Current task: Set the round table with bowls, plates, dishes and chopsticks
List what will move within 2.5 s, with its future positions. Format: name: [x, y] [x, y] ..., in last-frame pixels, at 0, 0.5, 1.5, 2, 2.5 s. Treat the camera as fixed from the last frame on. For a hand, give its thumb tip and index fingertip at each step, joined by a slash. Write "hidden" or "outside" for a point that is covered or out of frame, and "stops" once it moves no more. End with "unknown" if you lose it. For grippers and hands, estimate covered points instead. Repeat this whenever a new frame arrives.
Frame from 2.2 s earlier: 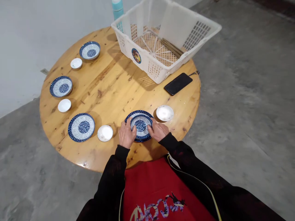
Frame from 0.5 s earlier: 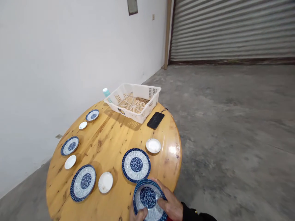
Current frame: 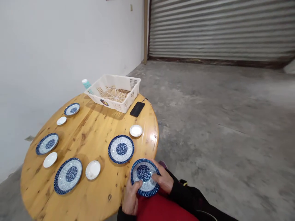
stack of blue patterned bowls: [145, 176] [196, 132] [163, 83] [119, 64] [106, 86]
left hand: [142, 180]/[139, 169] [187, 143]/[180, 139] [163, 90]/[155, 91] [119, 73]/[115, 71] [107, 93]/[106, 94]
right hand: [152, 177]/[143, 162] [194, 144]/[182, 133] [164, 95]/[157, 93] [121, 72]/[118, 70] [110, 91]/[108, 90]

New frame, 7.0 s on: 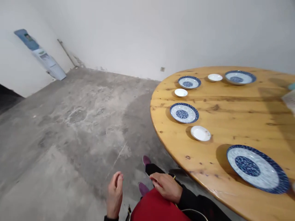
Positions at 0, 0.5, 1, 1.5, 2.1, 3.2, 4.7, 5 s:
blue-rimmed patterned plate: [240, 77] [240, 77] [240, 77] [240, 77] [240, 77] [245, 75] [187, 84] [187, 85]
left hand: [122, 175]/[123, 174] [117, 128]/[117, 131] [122, 103]/[123, 107] [126, 80]/[127, 84] [150, 65]/[151, 68] [237, 59]/[230, 61] [196, 67]/[193, 64] [197, 68]/[194, 66]
right hand: [153, 183]/[149, 182] [130, 127]/[128, 128] [131, 103]/[129, 104] [134, 83]/[133, 84] [156, 65]/[156, 65] [177, 65]/[175, 70] [184, 74]/[183, 79] [184, 77]/[184, 83]

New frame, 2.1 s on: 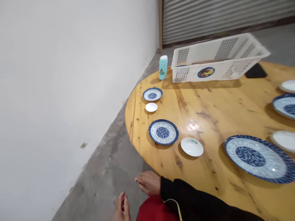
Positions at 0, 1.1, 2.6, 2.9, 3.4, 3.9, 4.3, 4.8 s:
blue-rimmed patterned plate: [153, 95] [154, 94] [166, 133] [165, 133] [165, 132] [160, 133] [151, 140] [159, 164]
left hand: [126, 199]/[125, 194] [145, 95]/[144, 99] [153, 123]/[149, 125] [153, 122]/[148, 125] [155, 121]/[149, 122] [153, 120]/[155, 122] [147, 126]/[149, 129] unknown
right hand: [140, 187]/[136, 185] [144, 144]/[145, 146] [171, 139]/[173, 141] [170, 139]/[177, 140] [170, 138]/[176, 139] [166, 140]/[167, 139] [155, 148]/[157, 147] [172, 189]/[175, 182]

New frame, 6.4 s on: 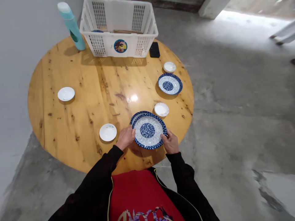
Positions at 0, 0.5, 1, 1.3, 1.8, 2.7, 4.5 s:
blue-rimmed patterned plate: [148, 130] [148, 127] [146, 126] [145, 126] [144, 130] [165, 156] [223, 101]
left hand: [134, 129]/[133, 131] [135, 127]/[131, 126] [133, 126]/[129, 123] [134, 125]/[130, 123] unknown

